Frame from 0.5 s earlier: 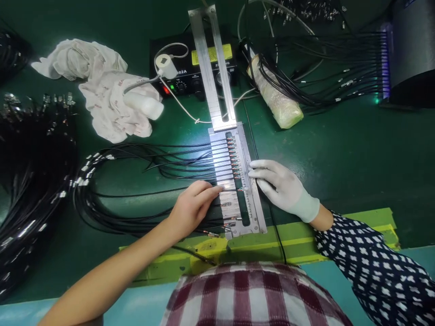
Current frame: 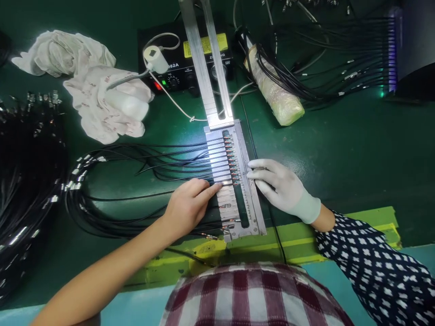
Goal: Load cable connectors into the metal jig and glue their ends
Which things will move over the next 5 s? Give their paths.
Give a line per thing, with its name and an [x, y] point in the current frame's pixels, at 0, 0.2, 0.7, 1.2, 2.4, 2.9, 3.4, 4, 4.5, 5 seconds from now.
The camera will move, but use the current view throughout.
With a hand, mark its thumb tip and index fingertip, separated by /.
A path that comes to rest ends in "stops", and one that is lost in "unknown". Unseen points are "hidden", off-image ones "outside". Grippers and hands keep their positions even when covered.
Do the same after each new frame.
black cable with connector: hidden hidden hidden hidden hidden hidden [137, 239] [151, 237] [147, 227] [164, 213]
left hand: [208, 194]/[222, 185] [209, 192]/[222, 186] [205, 201]/[217, 188] [218, 199]/[228, 189] [216, 202]/[228, 190] [213, 215]/[218, 209] [194, 233]/[197, 228] [206, 229]/[208, 228] [195, 217]/[201, 215] [215, 202]/[228, 194]
right hand: [259, 180]/[248, 178] [260, 180]/[248, 179] [260, 181]/[248, 180] [258, 181]/[249, 179] [257, 179]/[249, 179] [262, 189]/[251, 188] [261, 186]/[252, 187] stops

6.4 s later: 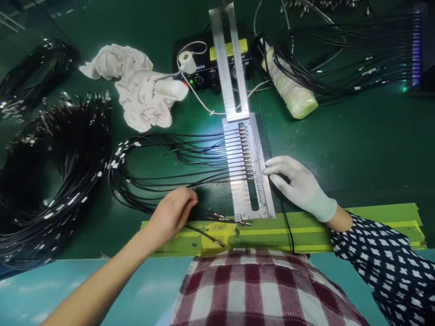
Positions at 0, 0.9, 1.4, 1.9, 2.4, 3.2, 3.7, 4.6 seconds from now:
black cable with connector: [156, 203] [184, 187] [188, 184] [188, 186] [180, 190] hidden hidden hidden
black cable with connector: hidden hidden hidden hidden [167, 215] [186, 195] [188, 193] [184, 194]
left hand: [196, 203]/[199, 203] [232, 190]/[239, 186] [230, 191]/[241, 185] [225, 194]/[239, 183] [215, 215]/[217, 212] [226, 195]/[240, 188] [228, 195]/[241, 189] [218, 223]/[220, 224]

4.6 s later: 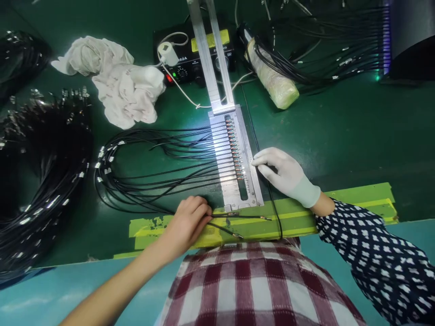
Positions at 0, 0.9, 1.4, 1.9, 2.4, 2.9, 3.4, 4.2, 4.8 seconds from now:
black cable with connector: [167, 212] [172, 194] [174, 191] [173, 195] [173, 195] hidden hidden hidden hidden
black cable with connector: hidden [167, 206] [167, 206] [176, 213] [171, 210] [167, 201] [169, 198] [172, 200] hidden
black cable with connector: [217, 226] [217, 226] [217, 226] [217, 226] [217, 226] [217, 226] [217, 226] [157, 223] [162, 221]
left hand: [208, 215]/[210, 217] [216, 192]/[229, 186] [215, 194]/[228, 185] [233, 221]/[242, 214] [218, 210]/[223, 208] [210, 199]/[223, 191] [215, 197]/[226, 190] [217, 224]/[224, 217] [222, 201]/[237, 194]

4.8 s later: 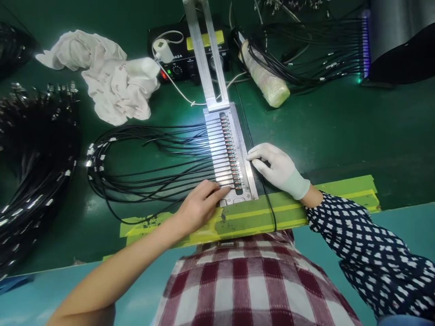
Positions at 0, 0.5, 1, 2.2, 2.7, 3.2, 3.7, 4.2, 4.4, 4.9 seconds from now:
glue syringe: [239, 37] [239, 37] [239, 37] [250, 11] hidden hidden hidden outside [434, 123] [405, 114]
tape-wrapped syringe sleeve: [265, 75] [265, 75] [265, 75] [298, 76] hidden [361, 136] [252, 192] [227, 189] [237, 97] [266, 59]
black cable with connector: [156, 215] [161, 209] [163, 212] [134, 236] [134, 236] [134, 236] [134, 236] hidden hidden hidden
left hand: [218, 196]/[232, 189] [218, 197]/[233, 187] [214, 202]/[230, 189] [217, 199]/[231, 191] [217, 198]/[231, 191] [217, 199]/[231, 191] [222, 240]/[213, 187] [214, 209]/[238, 188] [247, 99]/[232, 72] [256, 81]/[252, 77]
right hand: [255, 159]/[247, 162] [255, 159]/[247, 161] [255, 158]/[248, 161] [297, 63]/[294, 52] unknown

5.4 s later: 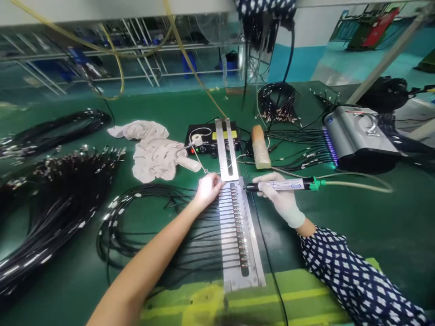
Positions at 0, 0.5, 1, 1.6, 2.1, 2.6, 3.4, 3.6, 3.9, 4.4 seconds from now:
glue syringe: [284, 186] [277, 193] [272, 193] [273, 192] [271, 189] [271, 189] [269, 186] [269, 186] [270, 188] [272, 190]
right hand: [260, 182]/[259, 180] [252, 192]/[249, 185] [248, 195]/[245, 184] [247, 195]/[245, 183] [248, 194]/[244, 180] [248, 194]/[243, 181] [247, 191]/[242, 179] [250, 191]/[246, 178] [248, 194]/[244, 181] [249, 196]/[244, 183]

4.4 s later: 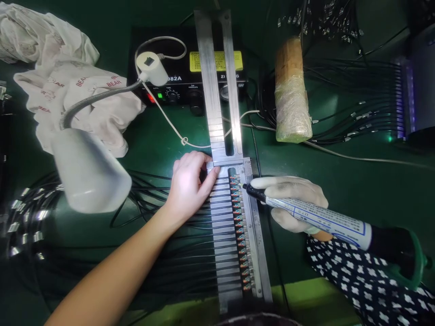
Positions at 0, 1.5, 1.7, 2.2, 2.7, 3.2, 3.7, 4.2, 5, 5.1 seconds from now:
glue syringe: [334, 225] [335, 223] [351, 237] [338, 232] [342, 237] [338, 231] [338, 229] [336, 230] [327, 229] [332, 227]
right hand: [267, 208]/[263, 193] [269, 204]/[267, 190] [280, 213]/[273, 199] [267, 213]/[266, 199] [268, 220]/[268, 202] [268, 212]/[267, 199] [266, 211]/[265, 198] [279, 221]/[276, 201] [273, 219]/[270, 205] [269, 216]/[270, 204]

